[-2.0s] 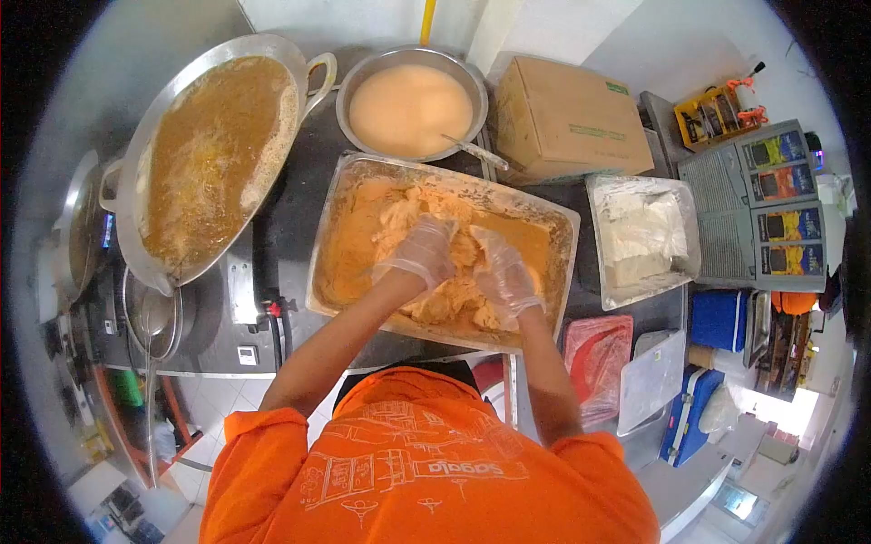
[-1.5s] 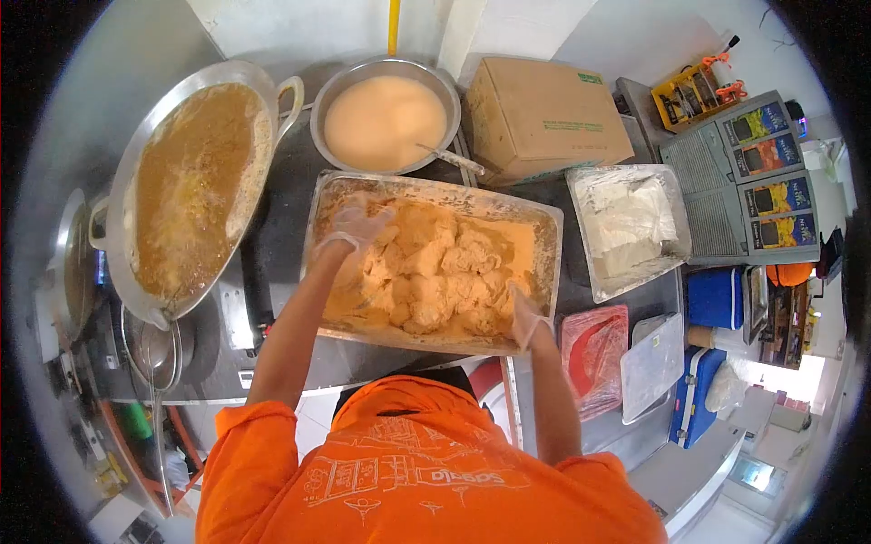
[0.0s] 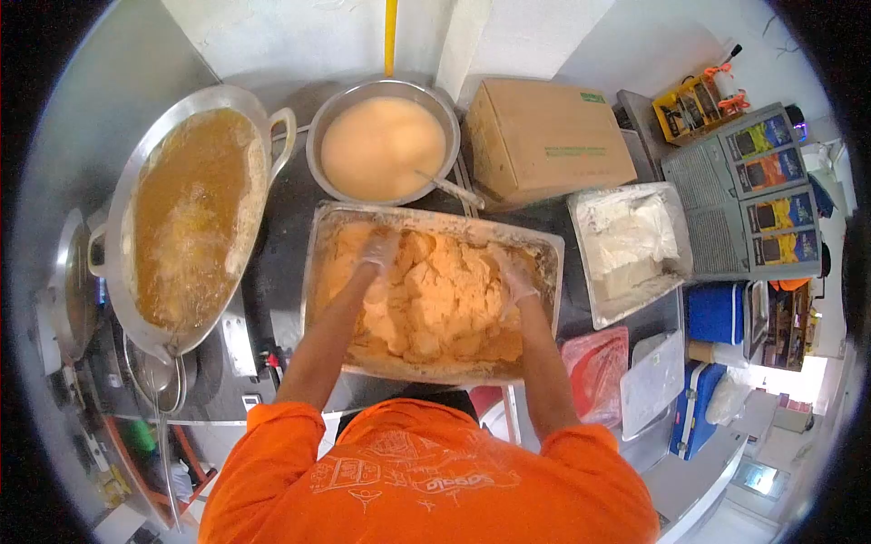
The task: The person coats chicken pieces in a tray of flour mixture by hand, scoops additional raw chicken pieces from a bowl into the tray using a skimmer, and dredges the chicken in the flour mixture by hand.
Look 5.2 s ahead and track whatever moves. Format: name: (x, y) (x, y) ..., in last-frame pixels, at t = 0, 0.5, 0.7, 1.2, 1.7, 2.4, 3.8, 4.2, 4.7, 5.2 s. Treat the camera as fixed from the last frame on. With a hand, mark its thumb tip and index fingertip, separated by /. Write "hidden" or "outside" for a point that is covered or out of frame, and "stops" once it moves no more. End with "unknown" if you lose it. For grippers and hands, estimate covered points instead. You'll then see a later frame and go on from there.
left hand: (402, 246)/(388, 235) (433, 247)/(428, 247) (411, 313)/(409, 290) (380, 315)/(376, 312) (428, 295)/(426, 280) (440, 299)/(432, 282) (390, 319)/(376, 295) (440, 311)/(428, 316) (406, 315)/(400, 292) (365, 285)/(344, 278)
right hand: (495, 255)/(512, 255) (442, 277)/(448, 257) (439, 331)/(441, 296) (497, 262)/(510, 262) (434, 281)/(429, 271) (477, 292)/(479, 271) (483, 309)/(489, 294) (460, 327)/(456, 319) (452, 320)/(456, 284) (497, 324)/(505, 310)

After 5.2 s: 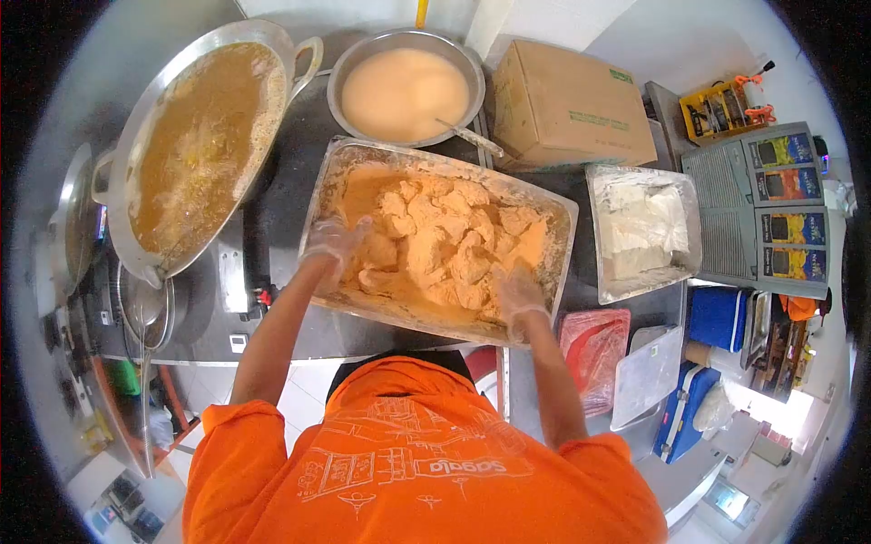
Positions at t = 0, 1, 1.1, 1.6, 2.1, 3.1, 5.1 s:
flour-coated chicken pieces: (442, 245) (433, 232) (444, 239) (437, 246) (454, 240) (427, 257) (404, 243)
left hand: (370, 225)/(350, 219) (433, 267)/(433, 259) (430, 252)/(426, 246) (423, 177)/(414, 191) (461, 228)/(449, 202) (415, 229)/(403, 237) (456, 217)/(465, 206)
right hand: (501, 283)/(510, 270) (465, 282)/(476, 262) (499, 265)/(510, 254) (480, 218)/(489, 206) (485, 237)/(485, 219) (431, 236)/(442, 225) (469, 242)/(464, 227)

